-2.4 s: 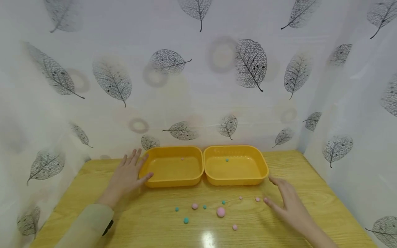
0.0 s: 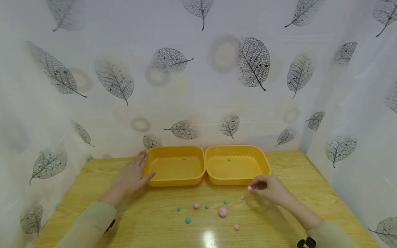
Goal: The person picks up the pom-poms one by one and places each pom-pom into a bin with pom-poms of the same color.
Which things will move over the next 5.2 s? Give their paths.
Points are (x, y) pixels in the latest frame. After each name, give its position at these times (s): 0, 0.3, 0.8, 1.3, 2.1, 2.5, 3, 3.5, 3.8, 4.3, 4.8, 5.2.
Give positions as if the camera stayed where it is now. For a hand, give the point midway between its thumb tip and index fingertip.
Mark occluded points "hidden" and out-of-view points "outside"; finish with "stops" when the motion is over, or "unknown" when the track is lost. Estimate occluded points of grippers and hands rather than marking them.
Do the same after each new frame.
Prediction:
small pink pom-pom: (249, 188) (240, 177) (221, 165) (205, 158) (198, 162) hidden hidden hidden hidden hidden hidden hidden
right hand: (248, 190) (239, 178) (221, 167) (204, 159) (197, 163) (197, 163) (201, 159) (214, 157) (223, 163) (237, 177) (246, 187) (248, 192)

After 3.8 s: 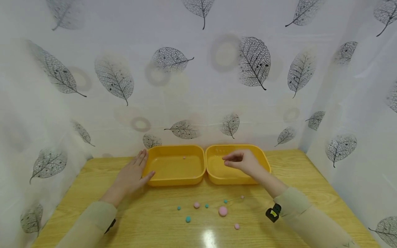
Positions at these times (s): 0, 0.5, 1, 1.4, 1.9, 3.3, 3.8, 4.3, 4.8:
tiny pink pom-pom: (243, 196) (243, 196) (243, 196) (243, 196) (243, 196) (242, 197) (243, 195) (240, 190) (230, 175)
right hand: (224, 162) (237, 177) (247, 186) (248, 192) (246, 194) (241, 199) (242, 198) (239, 192) (228, 176)

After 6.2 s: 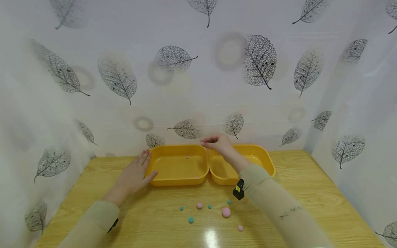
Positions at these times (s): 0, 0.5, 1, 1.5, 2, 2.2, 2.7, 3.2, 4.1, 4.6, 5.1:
tiny pink pom-pom: (202, 144) (199, 146) (198, 149) (195, 158) stops
right hand: (201, 143) (198, 146) (197, 149) (197, 148) (199, 146) (201, 145) (208, 149) (220, 169) (239, 206) (239, 218) (239, 225)

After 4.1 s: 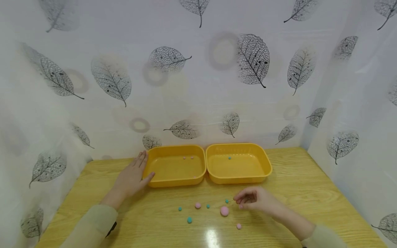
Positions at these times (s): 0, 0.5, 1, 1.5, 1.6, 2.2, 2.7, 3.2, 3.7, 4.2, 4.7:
small pink pom-pom: (239, 226) (239, 226) (239, 226) (239, 226) (239, 225) (238, 223) (236, 216) (225, 201) (214, 181) (202, 162) (198, 151)
right hand: (236, 204) (237, 216) (236, 223) (235, 227) (236, 228) (235, 226) (234, 219) (223, 204) (211, 182) (200, 163) (196, 152)

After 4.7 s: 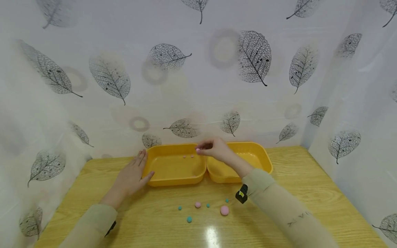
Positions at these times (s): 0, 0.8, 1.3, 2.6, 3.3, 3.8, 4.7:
right hand: (196, 151) (192, 146) (192, 149) (194, 147) (206, 161) (212, 174) (225, 193)

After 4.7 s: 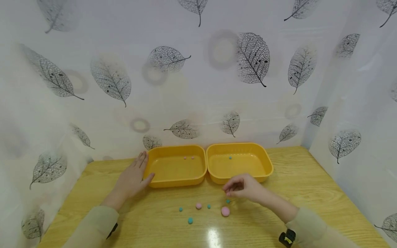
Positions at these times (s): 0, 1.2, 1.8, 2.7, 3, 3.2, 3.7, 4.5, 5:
large pink pom-pom: (225, 211) (225, 211) (226, 213) (224, 205) (222, 197) (220, 190) (214, 175) (203, 155) (198, 149)
right hand: (226, 193) (223, 211) (223, 215) (221, 206) (221, 198) (219, 191) (212, 175) (202, 156) (196, 149)

